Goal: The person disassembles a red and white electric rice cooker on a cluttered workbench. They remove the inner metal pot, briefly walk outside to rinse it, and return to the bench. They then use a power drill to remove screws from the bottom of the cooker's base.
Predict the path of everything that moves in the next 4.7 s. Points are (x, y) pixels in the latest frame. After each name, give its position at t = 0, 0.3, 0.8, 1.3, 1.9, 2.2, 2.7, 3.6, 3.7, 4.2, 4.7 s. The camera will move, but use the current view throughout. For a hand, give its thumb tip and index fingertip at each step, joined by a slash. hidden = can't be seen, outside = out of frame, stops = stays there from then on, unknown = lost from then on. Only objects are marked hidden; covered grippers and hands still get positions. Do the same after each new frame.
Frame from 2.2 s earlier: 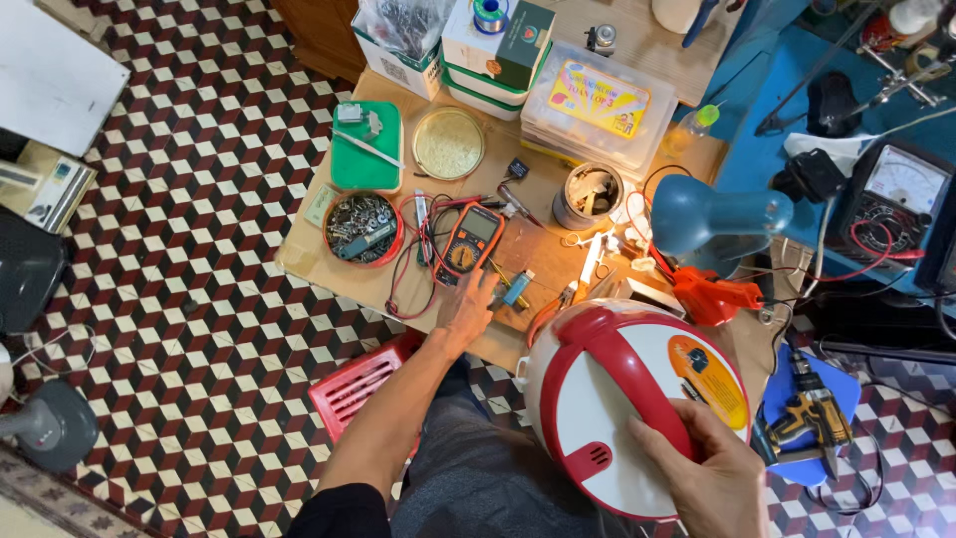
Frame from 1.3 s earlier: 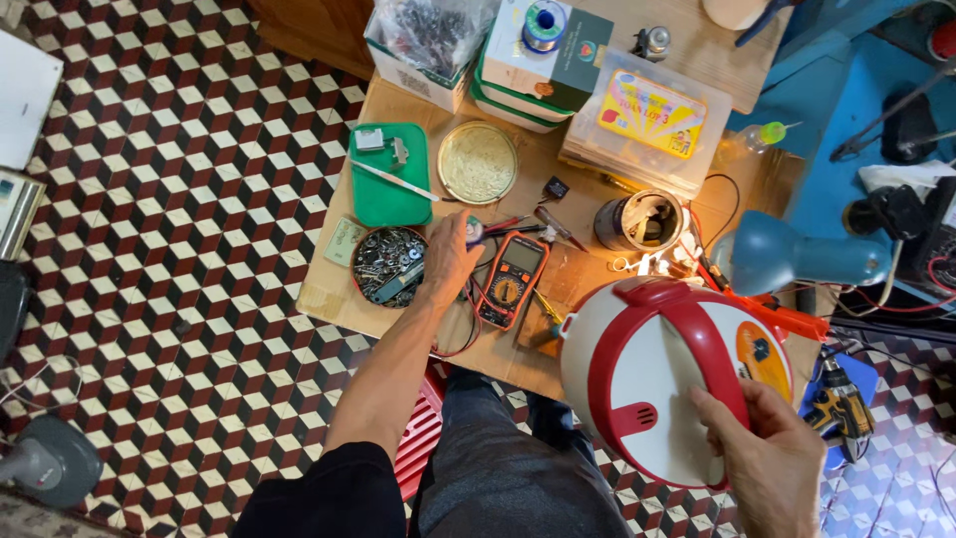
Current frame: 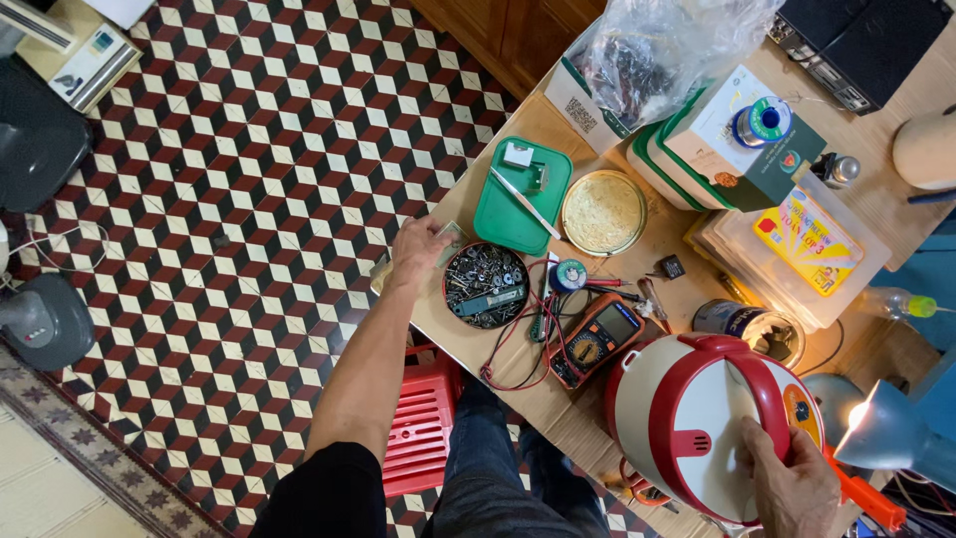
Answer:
red and white rice cooker: (713, 426) (708, 441) (698, 458) (693, 446) (697, 449) (695, 449) (688, 466) (701, 481) (701, 481) (692, 470) (677, 457)
small pale green card: (447, 238) (377, 286) (346, 311) (412, 265) hidden hidden hidden (394, 253) stops
small grey metal switch part: (518, 154) (518, 154) (518, 154) (518, 154) (508, 177) (502, 190) (499, 189) (531, 237) (531, 237) (523, 216) (503, 203)
orange digital multimeter: (596, 341) (596, 341) (596, 341) (596, 341) (596, 341) (596, 341) (596, 341) (564, 339) (561, 338) (535, 333) (535, 333)
left hand: (454, 237)/(439, 229) (360, 289)/(362, 284) (333, 316)/(327, 315) (416, 258)/(410, 250) (489, 194)/(500, 164) (502, 199)/(508, 166) (499, 211)/(502, 171) (606, 407)/(609, 370) (592, 396)/(595, 359) (510, 223)/(505, 169) (489, 208)/(488, 169)
right hand: (749, 425)/(756, 430) (740, 431)/(751, 438) (728, 443)/(734, 449) (723, 443)/(737, 441) (719, 447)/(728, 451) (714, 446)/(722, 449) (700, 459)/(706, 461) outside outside outside outside

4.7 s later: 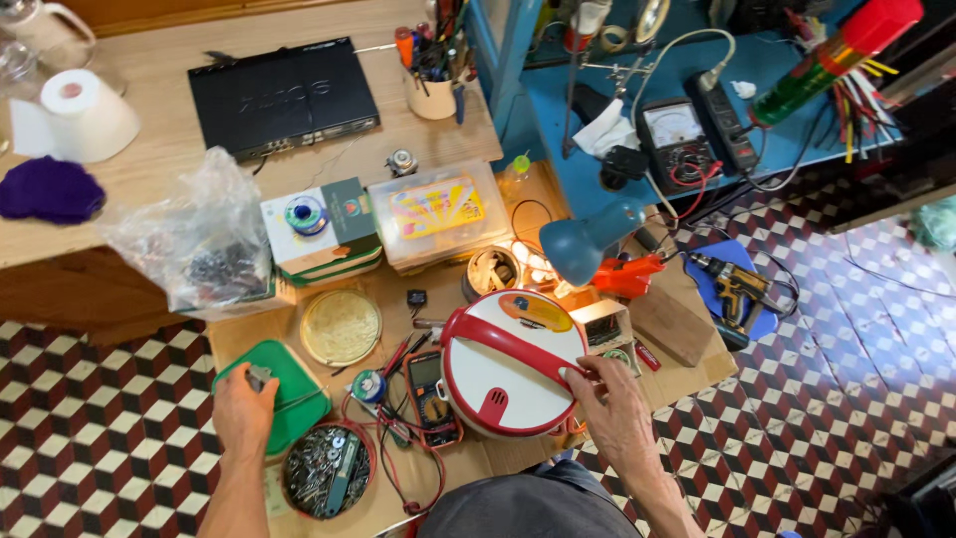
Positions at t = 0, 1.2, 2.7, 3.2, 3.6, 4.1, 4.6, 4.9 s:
red and white rice cooker: (512, 363) (498, 350) stops
small grey metal switch part: (257, 377) (688, 206) hidden hidden hidden hidden hidden hidden
clear plastic bag of parts: (202, 242) (202, 242) (202, 242) (202, 242) (202, 242) (179, 220) (190, 222) (205, 254)
left hand: (276, 381)/(245, 365) (634, 261)/(624, 211) (457, 295)/(441, 284) (386, 339)/(389, 326) (313, 348)/(296, 326) (229, 239)/(111, 219) (219, 236)/(122, 188) (245, 290)/(238, 289)
right hand: (570, 378)/(581, 363) (678, 274)/(647, 270) (770, 57)/(753, 60) (653, 174)/(633, 167) (492, 316)/(499, 292) (509, 337)/(520, 314) (483, 317)/(493, 292) (492, 313)/(503, 290)

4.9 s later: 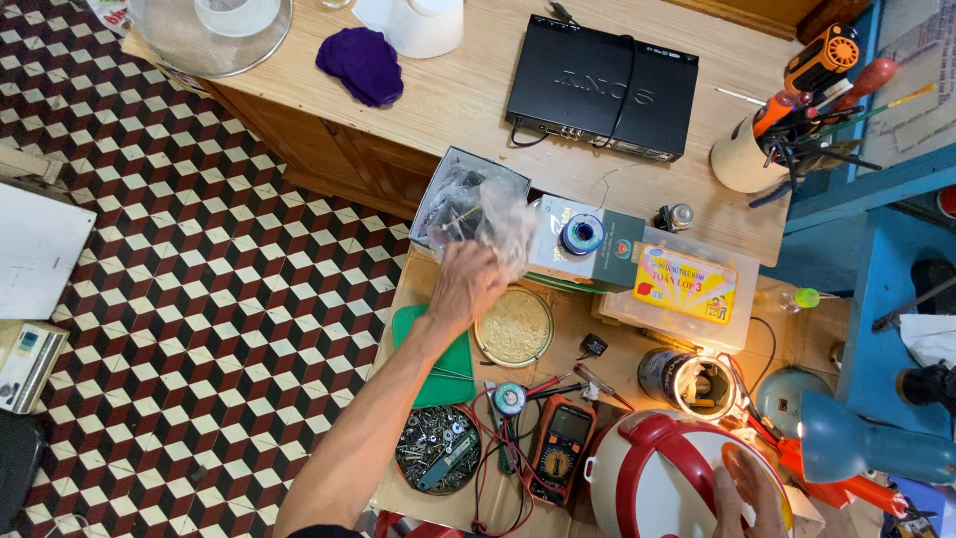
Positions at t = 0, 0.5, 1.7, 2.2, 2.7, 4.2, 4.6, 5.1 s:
red and white rice cooker: (684, 484) (684, 484) (684, 484) (684, 484) (684, 484) outside outside outside
clear plastic bag of parts: (485, 221) (468, 240) (462, 237) (497, 202) (491, 192) stops
small yellow screwdriver: hidden hidden hidden hidden hidden hidden (601, 441) (548, 344)
left hand: (503, 282)/(498, 276) (483, 321)/(480, 313) (469, 276)/(476, 230) (472, 200)/(472, 183) (491, 233)/(481, 197) (631, 489)/(647, 475) (619, 456)/(625, 446) (595, 389)/(579, 379)
right hand: (724, 476)/(743, 455) (524, 372)/(536, 331) (447, 327)/(435, 292) (550, 441)/(550, 404) (646, 537)/(642, 499) outside outside outside

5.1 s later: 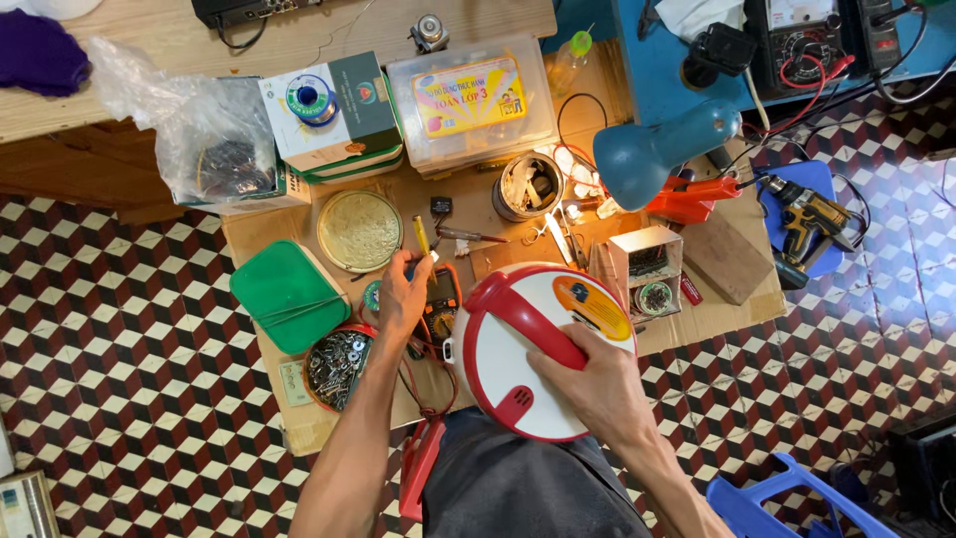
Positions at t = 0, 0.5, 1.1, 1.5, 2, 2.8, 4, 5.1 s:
red and white rice cooker: (541, 351) (521, 331) (543, 300) stops
blue desk lamp: (653, 155) (653, 155) (705, 151) (689, 150) (677, 131) (826, 16) (783, 4) (783, 4)
blue lighter: (412, 269) (406, 269) (445, 229) stops
small yellow screwdriver: (423, 239) (466, 209) stops
orange soldering gun: (689, 200) (689, 200) (689, 200) (689, 200) (689, 200) (689, 200) (713, 168) (718, 148)
black power adapter: (723, 49) (723, 49) (797, 51) (807, 11) outside outside outside hidden
left hand: (428, 258)/(418, 257) (436, 257)/(416, 240) (747, 192)/(729, 104) (736, 159)/(733, 112) (743, 126)/(715, 88) outside (821, 35)/outside (544, 301)/(505, 280)
right hand: (533, 356)/(548, 342) (519, 343)/(532, 325) (764, 78)/(807, 16) (760, 49)/outside (772, 21)/outside (791, 97)/(796, 66) (757, 166)/(745, 171) (683, 279)/(679, 279)

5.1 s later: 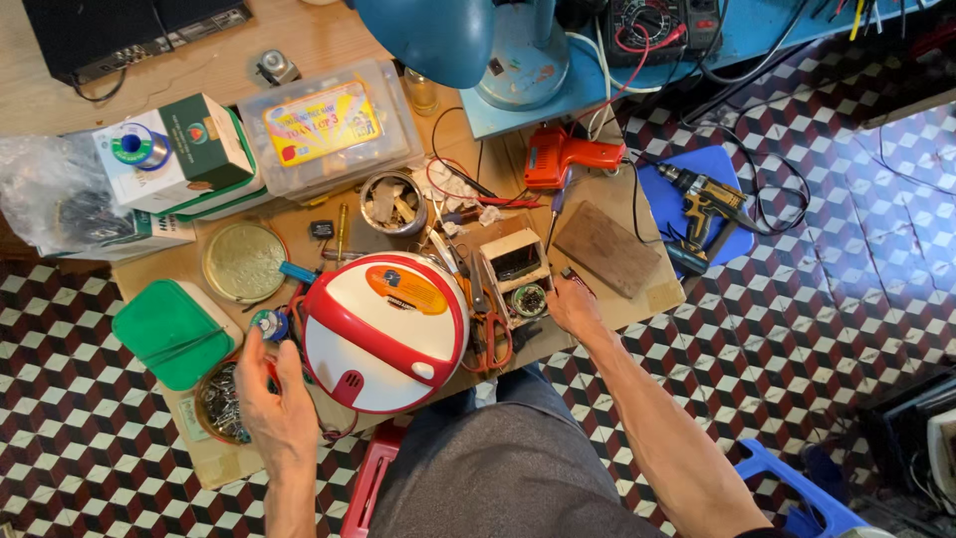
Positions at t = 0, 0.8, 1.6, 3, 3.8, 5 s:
small wooden compartment box: (518, 278) (350, 131) (301, 74) stops
left hand: (290, 348)/(261, 330) (310, 356)/(274, 336) (337, 358)/(285, 332) (349, 360)/(289, 330) (353, 342)/(289, 302) (344, 343)/(316, 334)
right hand: (551, 291)/(554, 289) (398, 149)/(414, 166) (488, 308)/(504, 293) (493, 326)/(505, 313) (513, 331)/(529, 338) (485, 181)/(491, 165)

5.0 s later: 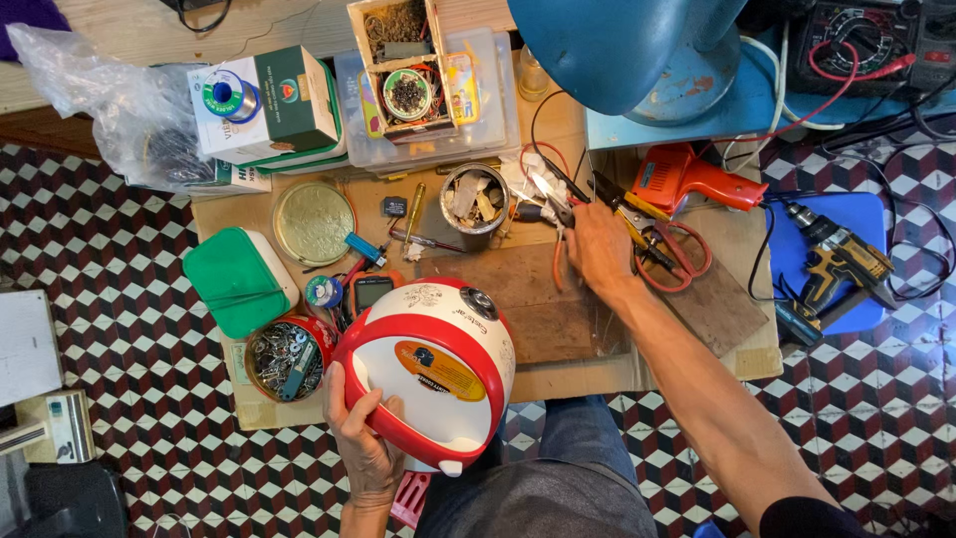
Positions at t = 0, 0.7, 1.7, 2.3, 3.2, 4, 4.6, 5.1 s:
red and white rice cooker: (426, 371) (421, 380) (413, 388) (405, 389) (419, 388) (491, 404) (484, 389) (491, 374)
open tin can of scraps: (474, 200) (474, 200) (483, 240) (500, 247) (378, 327) stops
left hand: (401, 404)/(377, 396) (405, 398)/(380, 381) (407, 395)/(389, 364) (408, 395)/(386, 362) (343, 392)/(355, 362) (410, 392)/(443, 386) (374, 389)/(409, 375) (393, 401)/(409, 361)
right hand: (568, 233)/(578, 218) (564, 241)/(568, 236) (493, 282)/(501, 266) (508, 278)/(534, 262) (406, 331)/(420, 338) (532, 382)/(512, 402) (585, 364)/(574, 347) (598, 332)/(594, 322)

